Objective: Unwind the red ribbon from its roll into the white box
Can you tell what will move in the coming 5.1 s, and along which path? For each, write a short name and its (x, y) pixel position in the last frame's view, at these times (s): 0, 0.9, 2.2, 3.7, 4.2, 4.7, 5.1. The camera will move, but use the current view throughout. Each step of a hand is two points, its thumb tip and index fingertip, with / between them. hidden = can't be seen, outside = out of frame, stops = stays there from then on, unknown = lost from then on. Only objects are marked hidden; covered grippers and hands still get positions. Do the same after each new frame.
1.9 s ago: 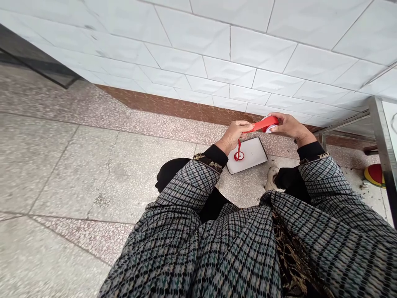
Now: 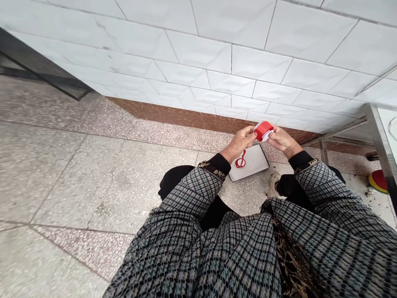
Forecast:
red ribbon roll: (264, 131) (262, 140) (268, 136) (262, 141) stops
left hand: (264, 131)/(258, 132) (259, 142)/(253, 140) (257, 140)/(249, 144) (259, 144)/(256, 141) (258, 143)/(253, 145) (254, 141)/(249, 141) (256, 138)/(249, 143)
right hand: (269, 134)/(257, 122) (260, 148)/(254, 138) (269, 143)/(264, 129) (260, 150)/(255, 138) (263, 146)/(260, 134) (262, 149)/(259, 137) (264, 146)/(260, 134)

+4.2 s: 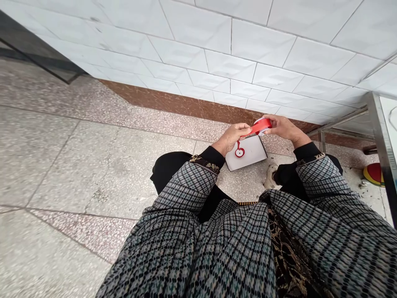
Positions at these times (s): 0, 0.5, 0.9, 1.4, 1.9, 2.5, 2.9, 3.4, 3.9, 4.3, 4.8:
red ribbon roll: (264, 126) (262, 130) (262, 127) (262, 126) (261, 126) (256, 134) (259, 128) (272, 92) outside hidden outside
left hand: (256, 130)/(250, 132) (252, 128)/(247, 128) (253, 125)/(246, 130) (258, 125)/(255, 123) (260, 126)/(258, 125) (257, 136)/(254, 135) (256, 128)/(251, 124) (265, 90)/(255, 87) outside (290, 21)/(273, 35) unknown
right hand: (260, 134)/(258, 122) (260, 137)/(257, 126) (261, 133)/(258, 122) (263, 132)/(258, 121) (263, 132)/(258, 122) (254, 141)/(247, 131) (256, 136)/(253, 126) (267, 106)/(266, 84) outside unknown

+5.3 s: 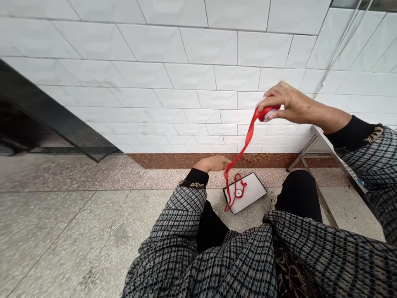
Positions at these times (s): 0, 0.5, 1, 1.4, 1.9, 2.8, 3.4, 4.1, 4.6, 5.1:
red ribbon roll: (275, 104) (251, 130) (250, 142) (253, 150) (254, 148) (251, 145) (250, 144) (248, 145) (249, 157) (252, 147)
left hand: (236, 169)/(236, 166) (240, 129)/(244, 140) (244, 139)/(238, 145) (246, 146)/(238, 152) (247, 147)/(239, 154) (246, 145)/(241, 153) (248, 145)/(246, 154) (248, 146)/(245, 149) (250, 158)/(245, 158) (244, 149)/(237, 154)

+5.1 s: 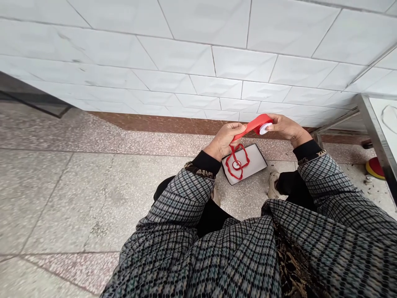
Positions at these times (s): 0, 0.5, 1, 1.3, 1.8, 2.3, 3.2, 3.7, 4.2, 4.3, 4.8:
red ribbon roll: (264, 124) (260, 123) (259, 121) (258, 121) (253, 133) (265, 124) (263, 123) (258, 124) (253, 136) (254, 136) (265, 122)
left hand: (251, 125)/(242, 132) (255, 125)/(246, 133) (254, 124)/(246, 132) (254, 125)/(248, 123) (253, 136)/(246, 133) (248, 130)/(242, 133) (250, 126)/(240, 133) (255, 127)/(251, 122) (253, 139)/(246, 137) (255, 138)/(247, 137) (248, 125)/(242, 136)
right hand: (264, 130)/(259, 123) (264, 126)/(260, 123) (264, 124)/(259, 122) (262, 122)/(255, 121) (257, 140)/(249, 128) (263, 131)/(260, 118) (266, 127)/(259, 121) (263, 125)/(257, 122) (255, 145)/(247, 131) (255, 146)/(247, 132) (264, 129)/(262, 119)

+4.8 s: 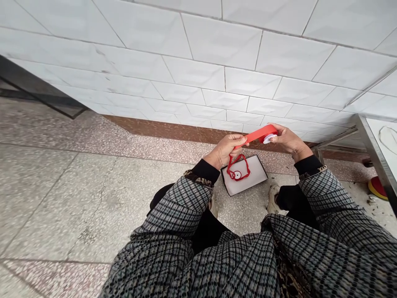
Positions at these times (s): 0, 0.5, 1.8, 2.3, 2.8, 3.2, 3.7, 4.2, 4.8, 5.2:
red ribbon roll: (268, 134) (267, 134) (254, 133) (254, 156) (260, 149) (260, 148) (263, 147) (263, 148) (258, 148) (257, 156)
left hand: (253, 136)/(246, 146) (250, 134)/(246, 144) (253, 139)/(247, 136) (252, 161)/(249, 157) (250, 154)/(243, 154) (254, 154)/(245, 157) (252, 154)/(246, 159) (260, 158)/(253, 161) (257, 152)/(251, 149) (258, 160)/(251, 157)
right hand: (268, 141)/(265, 131) (269, 138)/(265, 132) (259, 135)/(251, 131) (254, 164)/(246, 151) (258, 158)/(252, 146) (260, 157)/(253, 146) (266, 155)/(257, 146) (269, 155)/(258, 146) (263, 152)/(256, 148) (260, 162)/(250, 148)

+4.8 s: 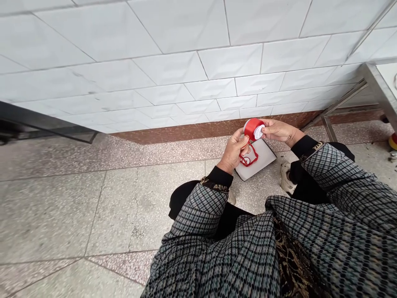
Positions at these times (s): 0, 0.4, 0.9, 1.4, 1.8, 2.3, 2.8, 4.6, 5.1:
red ribbon roll: (254, 129) (256, 137) (269, 117) (268, 123) (266, 121) (263, 120) (258, 119) outside outside
left hand: (254, 133)/(249, 131) (257, 141)/(251, 140) (249, 135)/(246, 138) (247, 140)/(245, 141) (250, 140)/(250, 143) (255, 137)/(253, 134) (253, 136)/(253, 117) (246, 166)/(243, 165) (69, 14)/outside
right hand: (260, 132)/(254, 130) (260, 143)/(248, 131) (268, 128)/(262, 115) (270, 130)/(263, 120) (270, 126)/(260, 115) (267, 122)/(263, 119) (263, 121)/(261, 119) outside outside

